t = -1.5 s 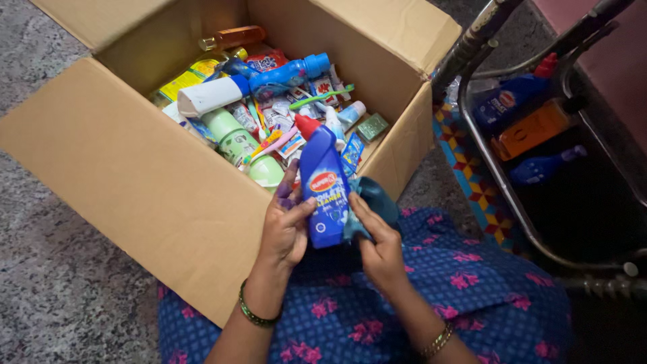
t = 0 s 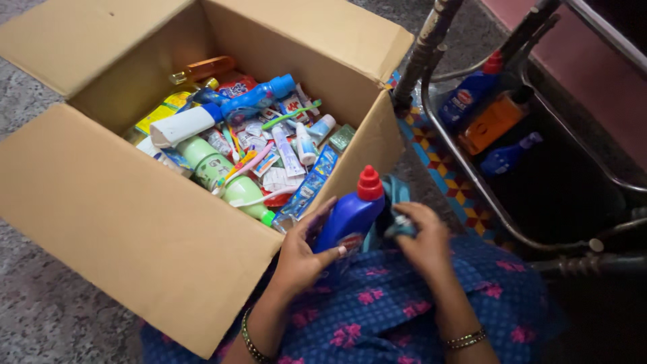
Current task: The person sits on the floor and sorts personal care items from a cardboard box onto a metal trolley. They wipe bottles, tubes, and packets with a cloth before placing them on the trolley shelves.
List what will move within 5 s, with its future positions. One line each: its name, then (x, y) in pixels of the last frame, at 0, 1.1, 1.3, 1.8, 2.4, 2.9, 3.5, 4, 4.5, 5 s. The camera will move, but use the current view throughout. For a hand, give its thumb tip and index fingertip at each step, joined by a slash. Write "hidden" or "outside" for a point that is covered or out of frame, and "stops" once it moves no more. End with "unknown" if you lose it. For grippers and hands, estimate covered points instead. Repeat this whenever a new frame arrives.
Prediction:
blue cleaner bottle with red cap: (349, 220) (451, 207) (489, 203) (537, 199) (540, 198) (549, 196) (558, 199) stops
small blue bottle with purple cap: (505, 158) (505, 158) (505, 158) (505, 158) (505, 158) (505, 158) (513, 161) (514, 154) (529, 112) (522, 68)
left hand: (345, 253)/(334, 199) (427, 212)/(424, 196) (442, 212)/(443, 206) (513, 186)/(523, 188) (513, 177)/(525, 190) (502, 174)/(521, 188) (458, 167)/(477, 176) (442, 166)/(468, 173) (430, 138)/(455, 143) (410, 135)/(439, 136)
right hand: (396, 230)/(396, 204) (445, 226)/(467, 195) (482, 219)/(508, 194) (523, 209)/(559, 198) (525, 201)/(562, 193) (534, 197)/(578, 195) (492, 175)/(532, 161) (498, 171)/(519, 162) (516, 137)/(527, 128) (512, 94)/(527, 86)

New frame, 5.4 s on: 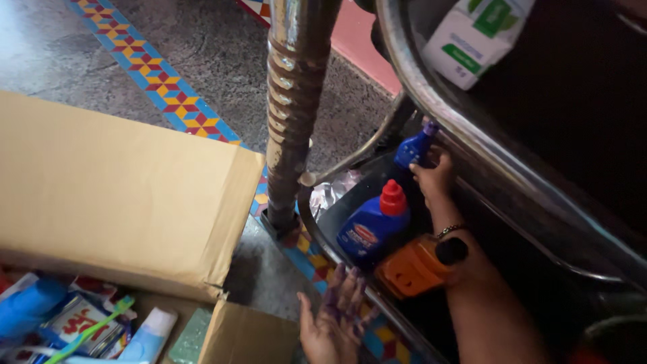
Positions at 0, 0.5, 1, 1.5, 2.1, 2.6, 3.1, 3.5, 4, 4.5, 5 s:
small blue bottle with purple cap: (414, 149) (417, 176) stops
left hand: (299, 294)/(342, 268) (273, 349)/(320, 315) outside outside outside outside outside outside outside outside outside
right hand: (412, 168)/(429, 150) (420, 225)/(418, 219) outside/(357, 328) outside outside outside outside outside outside outside outside

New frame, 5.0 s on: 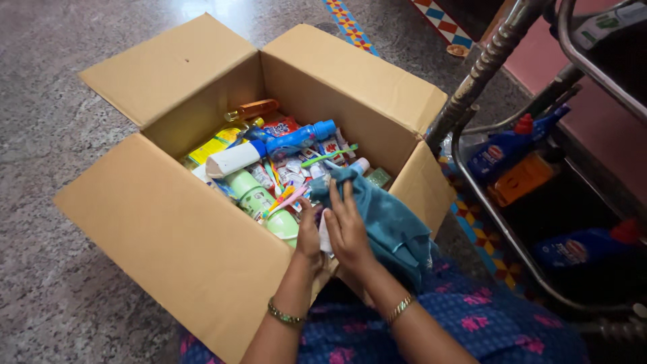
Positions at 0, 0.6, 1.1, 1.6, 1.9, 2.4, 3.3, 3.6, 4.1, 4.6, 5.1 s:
teal cloth: (386, 227) (388, 236) (393, 249) (392, 252) (395, 251) (395, 248) (400, 236) (393, 232) (388, 234) (392, 230) (434, 264)
small white spray bottle: (325, 233) (322, 209) (327, 219) (324, 215) (322, 215) (319, 216) (337, 221) (317, 208) (303, 216) (311, 214) (342, 221)
left hand: (299, 200)/(333, 202) (316, 204)/(330, 201) (320, 209)/(341, 191) (329, 213)/(330, 210) (330, 214)/(328, 211) (327, 216)/(326, 209) (350, 238)/(343, 204) (331, 216)/(331, 206) (298, 206)/(295, 185) (318, 217)/(304, 189) (352, 232)/(342, 207)
right hand: (328, 211)/(334, 182) (321, 221)/(331, 222) (322, 243)/(334, 214) (336, 236)/(334, 218) (338, 231)/(343, 221) (339, 235)/(347, 226) (352, 236)/(340, 209) (330, 225)/(325, 199) (338, 239)/(333, 216) (389, 276)/(377, 263) (402, 308)/(413, 295)

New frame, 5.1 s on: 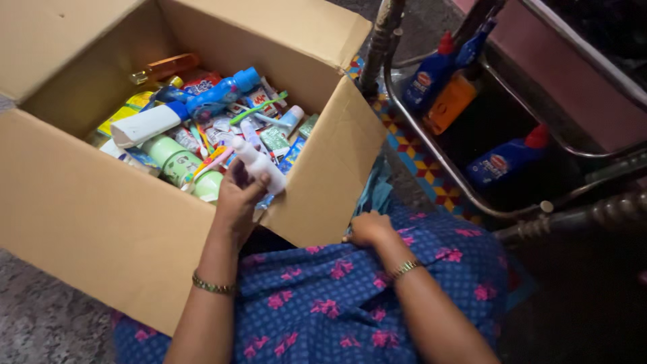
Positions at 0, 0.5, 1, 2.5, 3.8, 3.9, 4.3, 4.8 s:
blue cleaner bottle with red cap: (503, 161) (503, 161) (503, 161) (503, 161) (486, 140) (482, 137) (477, 132) (477, 132)
small white spray bottle: (259, 166) (346, 183) (389, 173) (495, 166) (446, 158) (447, 156) (452, 158) (471, 157)
left hand: (267, 174)/(256, 151) (349, 201)/(341, 173) (392, 189)/(386, 158) (473, 162)/(472, 158) (457, 158)/(450, 153) (457, 157)/(451, 153) (463, 164)/(454, 151) (463, 177)/(455, 152)
right hand: (346, 240)/(356, 227) (364, 207)/(362, 181) (380, 189)/(389, 164) (480, 174)/(500, 157) (474, 144)/(505, 141) (469, 142)/(499, 142) (485, 143)/(509, 135) (476, 152)/(484, 143)

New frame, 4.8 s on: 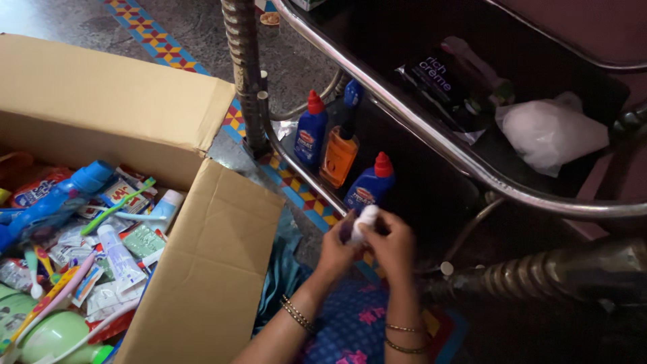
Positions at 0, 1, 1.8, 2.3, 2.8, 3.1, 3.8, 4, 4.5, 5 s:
small white spray bottle: (363, 224) (392, 225) (382, 236) stops
white Sensodyne toothpaste tube: (120, 258) (120, 258) (120, 258) (120, 258) (120, 258) (117, 245) (87, 262) (70, 282) (94, 315) (139, 320)
left hand: (363, 243)/(352, 214) (365, 252)/(361, 231) (199, 313)/(192, 276) (86, 302)/(80, 278) (47, 303)/(55, 288) (37, 309)/(69, 287) (39, 304)/(77, 282) (37, 300)/(81, 277) (36, 308)/(68, 289) (87, 311)/(115, 287)
right hand: (360, 226)/(369, 211) (386, 222)/(416, 203) (185, 307)/(185, 281) (90, 339)/(84, 321) (123, 308)/(126, 281) (132, 279)/(131, 267) (104, 266)/(113, 272) (102, 286)/(95, 282) (151, 326)/(138, 316) (264, 325)/(261, 296)

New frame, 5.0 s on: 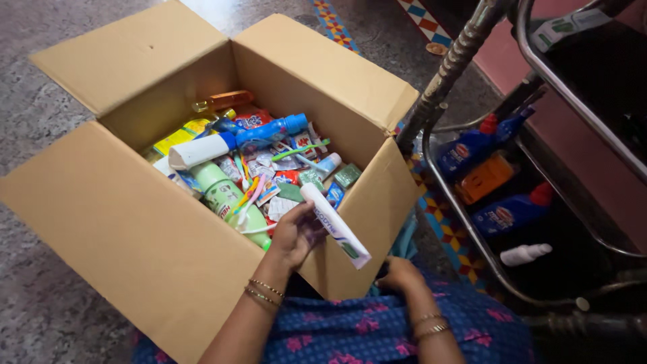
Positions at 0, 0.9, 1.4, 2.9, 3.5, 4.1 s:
teal cloth: (403, 246) (414, 248) (388, 227) (367, 239) (368, 246) (365, 234)
white Sensodyne toothpaste tube: (336, 225) (314, 236) (317, 234) (311, 235) (310, 228) (313, 240)
left hand: (310, 203)/(324, 197) (296, 206)/(313, 191) (302, 207)/(318, 194) (270, 199)/(307, 182) (273, 199)/(304, 180) (312, 218)/(295, 182)
right hand: (380, 285)/(381, 262) (405, 251)/(412, 253) (356, 228)/(363, 224) (310, 233)/(304, 223) (320, 243)/(311, 236) (335, 242)/(339, 215)

